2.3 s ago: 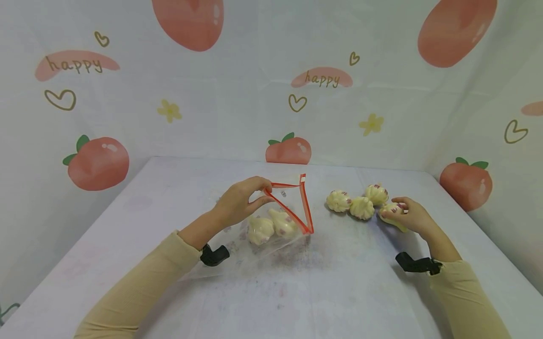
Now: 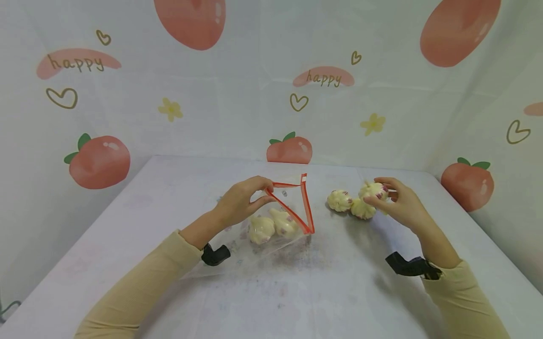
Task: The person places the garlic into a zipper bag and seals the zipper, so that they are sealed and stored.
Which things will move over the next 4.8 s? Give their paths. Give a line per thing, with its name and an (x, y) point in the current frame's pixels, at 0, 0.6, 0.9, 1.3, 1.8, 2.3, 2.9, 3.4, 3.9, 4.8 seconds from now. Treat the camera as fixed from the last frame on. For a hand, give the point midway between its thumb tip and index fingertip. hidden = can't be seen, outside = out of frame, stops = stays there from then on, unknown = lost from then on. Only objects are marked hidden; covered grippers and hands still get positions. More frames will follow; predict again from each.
garlic bulb: (373, 194) (359, 194) (353, 195) (346, 196) (338, 199) (329, 202) (317, 205) (311, 207) (306, 208) (299, 210)
right hand: (369, 189) (354, 191) (348, 192) (343, 195) (335, 198) (325, 200) (313, 204) (306, 207) (304, 207) (293, 210)

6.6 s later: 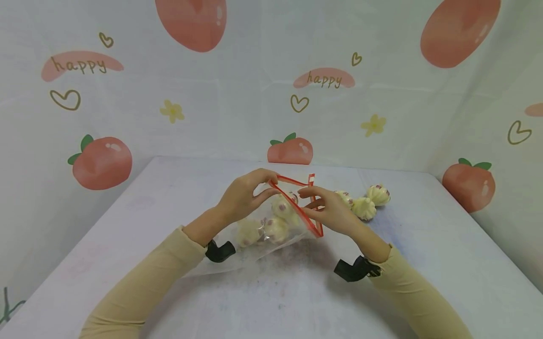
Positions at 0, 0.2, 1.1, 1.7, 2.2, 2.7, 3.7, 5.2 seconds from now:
right hand: (298, 204) (301, 204) (330, 198) (350, 193) (363, 189) (369, 191) (364, 204) (365, 199)

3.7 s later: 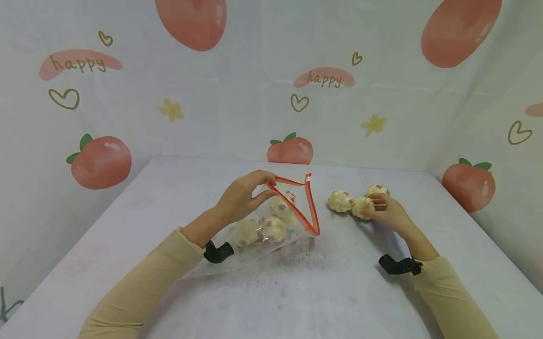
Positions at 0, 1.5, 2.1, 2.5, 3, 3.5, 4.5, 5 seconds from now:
garlic bulb: (363, 208) (366, 203) (371, 198) (369, 196) (366, 194) (361, 193) (345, 194) (336, 196)
right hand: (364, 204) (366, 199) (371, 193) (369, 190) (365, 188) (361, 188) (345, 190) (336, 193)

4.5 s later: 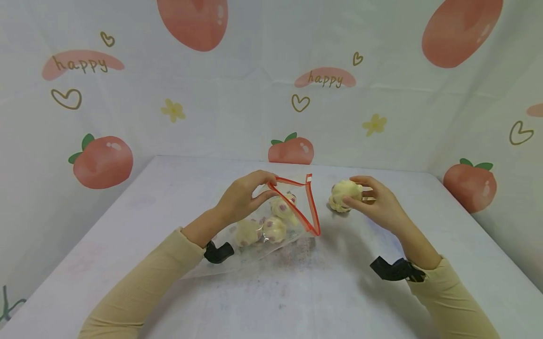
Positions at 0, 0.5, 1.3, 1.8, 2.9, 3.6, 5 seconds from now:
garlic bulb: (346, 194) (337, 196) (323, 198) (315, 199) (304, 202) (295, 206) (290, 227)
right hand: (346, 190) (337, 193) (321, 195) (314, 196) (303, 200) (292, 205) (298, 205)

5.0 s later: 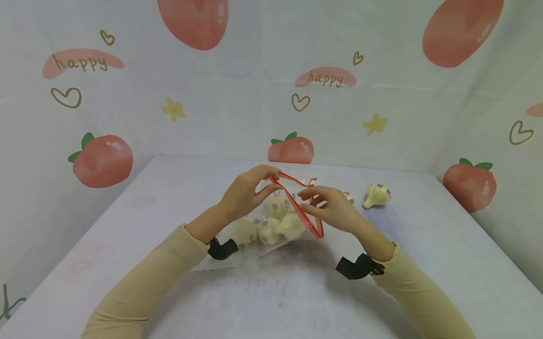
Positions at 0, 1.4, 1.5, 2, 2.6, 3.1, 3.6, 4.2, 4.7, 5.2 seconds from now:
right hand: (298, 204) (343, 189) (344, 189) (345, 192) (342, 196) (339, 197) (339, 198) (339, 198) (342, 195) (343, 192)

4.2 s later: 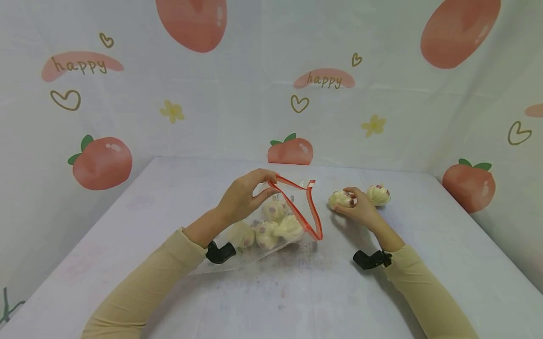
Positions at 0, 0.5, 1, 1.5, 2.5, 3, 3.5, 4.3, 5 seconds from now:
garlic bulb: (343, 200) (343, 197) (343, 194) (342, 191) (341, 191) (340, 191) (337, 192) (329, 198) (321, 203)
right hand: (339, 199) (341, 196) (343, 193) (341, 191) (340, 189) (340, 189) (336, 192) (328, 199) (322, 205)

